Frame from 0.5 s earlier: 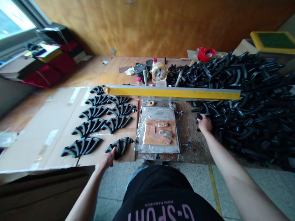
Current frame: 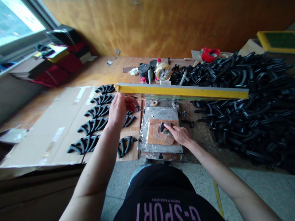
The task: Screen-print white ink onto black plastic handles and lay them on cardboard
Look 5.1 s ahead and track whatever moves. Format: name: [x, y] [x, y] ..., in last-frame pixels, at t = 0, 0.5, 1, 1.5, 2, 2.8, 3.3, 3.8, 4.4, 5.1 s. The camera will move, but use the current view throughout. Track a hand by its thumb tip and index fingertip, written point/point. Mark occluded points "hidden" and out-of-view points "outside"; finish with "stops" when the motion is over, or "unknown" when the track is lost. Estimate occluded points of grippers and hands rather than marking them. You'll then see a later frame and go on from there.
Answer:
screen-printing frame with green mesh: [180, 93] [165, 129] [165, 128] [165, 128] [181, 107] [188, 92] [188, 92] [168, 126] [165, 127] [168, 128]
small squeegee: hidden [164, 109] [163, 129] [163, 132] [163, 92] [163, 92] [163, 92] [163, 92] [163, 134] [165, 105]
black plastic handle: [165, 128] hidden hidden hidden [166, 129] [109, 157] [111, 149] stops
black plastic handle: hidden hidden hidden hidden hidden [185, 123] [164, 129] hidden hidden hidden
left hand: [122, 91]/[134, 94] [141, 133]/[142, 129] [144, 136]/[143, 131] [144, 135]/[143, 130] [123, 98]/[137, 99] [113, 151]/[116, 158] [123, 116]/[127, 119] [136, 124]/[142, 125] [145, 137]/[143, 131] [138, 129]/[142, 126]
right hand: [172, 130]/[166, 125] [188, 122]/[183, 121] [166, 129]/[163, 130] [163, 133]/[160, 131] [175, 120]/[178, 120] [188, 125]/[184, 122] [169, 128]/[164, 127] [185, 119]/[182, 120] [169, 134]/[166, 136] [173, 100]/[175, 93]

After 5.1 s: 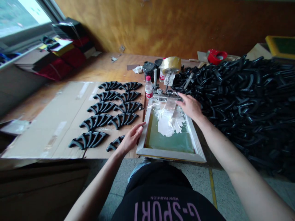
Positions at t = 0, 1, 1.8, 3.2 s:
screen-printing frame with green mesh: [170, 128] [185, 95] stops
large cardboard sheet: [78, 120] [78, 120] [78, 120] [26, 124]
black plastic handle: hidden [108, 156] [116, 139] [116, 139]
left hand: [142, 128]/[145, 125] [111, 151]/[119, 157] [110, 144]/[113, 153] outside
right hand: [179, 101]/[180, 93] [126, 157]/[128, 152] [123, 157]/[123, 154] [114, 143]/[118, 143]

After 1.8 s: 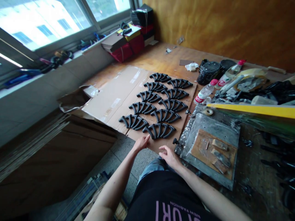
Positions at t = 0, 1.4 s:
large cardboard sheet: [136, 106] [104, 94]
left hand: [149, 134]/[148, 143] [77, 108]/[74, 111]
right hand: [160, 153]/[159, 149] [153, 135]/[155, 136]

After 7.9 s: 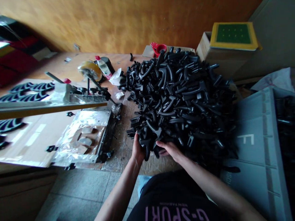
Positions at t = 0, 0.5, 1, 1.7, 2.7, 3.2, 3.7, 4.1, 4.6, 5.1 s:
bunch of black plastic handles: [150, 138] [140, 121] [143, 131] [143, 131] [145, 135] [142, 136] [144, 132] [143, 129] [143, 129] hidden
black plastic handle: hidden hidden hidden hidden hidden hidden [168, 158] [164, 142] [126, 148] [75, 137]
left hand: [139, 132]/[147, 130] [128, 115]/[138, 119] [139, 132]/[129, 122] [168, 154]/[176, 149] [143, 147]/[141, 136] [145, 170]/[145, 164] [142, 132]/[138, 125] [111, 153]/[110, 147] [75, 156]/[79, 151] [44, 145]/[52, 142]
right hand: [157, 142]/[157, 144] [145, 114]/[146, 124] [186, 152]/[183, 147] [195, 173]/[181, 163] [158, 134]/[155, 132] [160, 171]/[160, 168] [165, 159]/[163, 156] [162, 148]/[165, 136] [123, 149]/[126, 143] [78, 138]/[81, 137]

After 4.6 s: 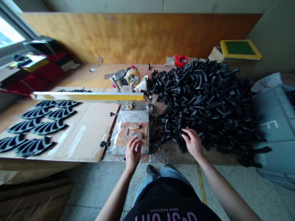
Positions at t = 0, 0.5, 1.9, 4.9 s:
screen-printing frame with green mesh: [92, 96] [92, 96] [127, 127] [130, 127]
black plastic handle: [185, 134] [138, 130] hidden hidden
left hand: [140, 144]/[141, 141] [115, 137]/[116, 134] [95, 122]/[104, 121] [86, 118]/[100, 119]
right hand: [184, 135]/[182, 131] [138, 130]/[139, 130] [149, 118]/[148, 119] unknown

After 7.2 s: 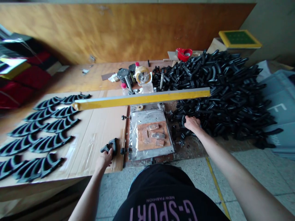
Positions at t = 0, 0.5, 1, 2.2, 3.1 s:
screen-printing frame with green mesh: [144, 99] [154, 96] [155, 132] hidden [148, 100]
black plastic handle: [184, 121] [152, 133] hidden hidden [101, 153]
right hand: [188, 123]/[187, 121] [158, 132]/[153, 131] [176, 124]/[172, 123] [156, 106]/[156, 98] [178, 124]/[176, 122]

